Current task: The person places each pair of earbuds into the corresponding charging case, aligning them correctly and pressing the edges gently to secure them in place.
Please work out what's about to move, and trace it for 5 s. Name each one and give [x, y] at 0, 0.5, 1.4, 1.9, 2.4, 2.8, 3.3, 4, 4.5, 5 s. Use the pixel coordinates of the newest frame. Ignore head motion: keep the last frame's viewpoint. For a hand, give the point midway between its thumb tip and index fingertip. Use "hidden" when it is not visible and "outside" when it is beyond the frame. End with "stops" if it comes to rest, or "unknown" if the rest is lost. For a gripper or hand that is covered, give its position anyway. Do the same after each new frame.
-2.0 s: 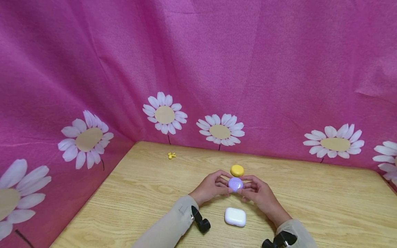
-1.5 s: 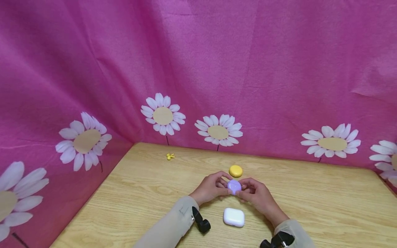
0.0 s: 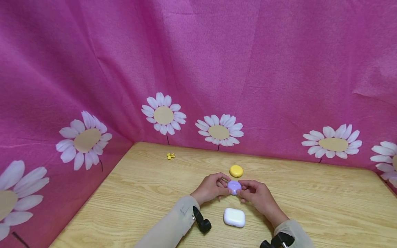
yellow earbud charging case: [236, 171] [236, 171] [236, 171] [236, 171] [236, 171] [236, 171] [237, 171] [237, 171] [236, 166] [235, 161]
left hand: [232, 183] [232, 183] [230, 176] [227, 172] [226, 165] [229, 163] [233, 164] [233, 164] [231, 160] [231, 156]
right hand: [239, 184] [239, 183] [241, 181] [245, 175] [244, 168] [243, 166] [243, 168] [242, 167] [241, 163] [240, 158]

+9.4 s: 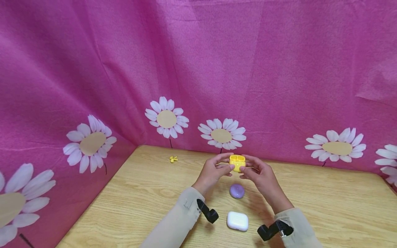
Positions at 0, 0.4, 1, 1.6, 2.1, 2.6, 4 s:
left hand: [235, 158] [234, 158] [235, 159] [235, 158] [232, 157] [222, 152] [175, 155]
right hand: [241, 159] [241, 160] [240, 164] [239, 164] [240, 165] stops

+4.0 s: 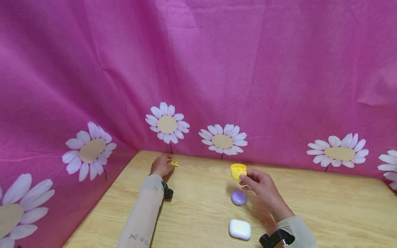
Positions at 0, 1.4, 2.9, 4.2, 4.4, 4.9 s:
yellow earbud: [176, 165] [175, 167] [192, 164] [210, 161] [212, 161] [221, 162]
left hand: [176, 160] [176, 161] [195, 163] [210, 157] [213, 157] [221, 158]

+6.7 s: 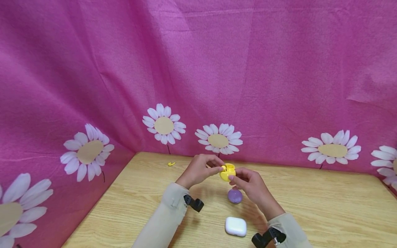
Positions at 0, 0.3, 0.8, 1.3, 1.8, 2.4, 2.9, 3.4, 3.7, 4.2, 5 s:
left hand: [225, 165] [225, 166] [225, 166] [225, 166] [223, 163] [203, 156] [179, 155] [176, 160] [177, 161] [179, 164] [180, 169]

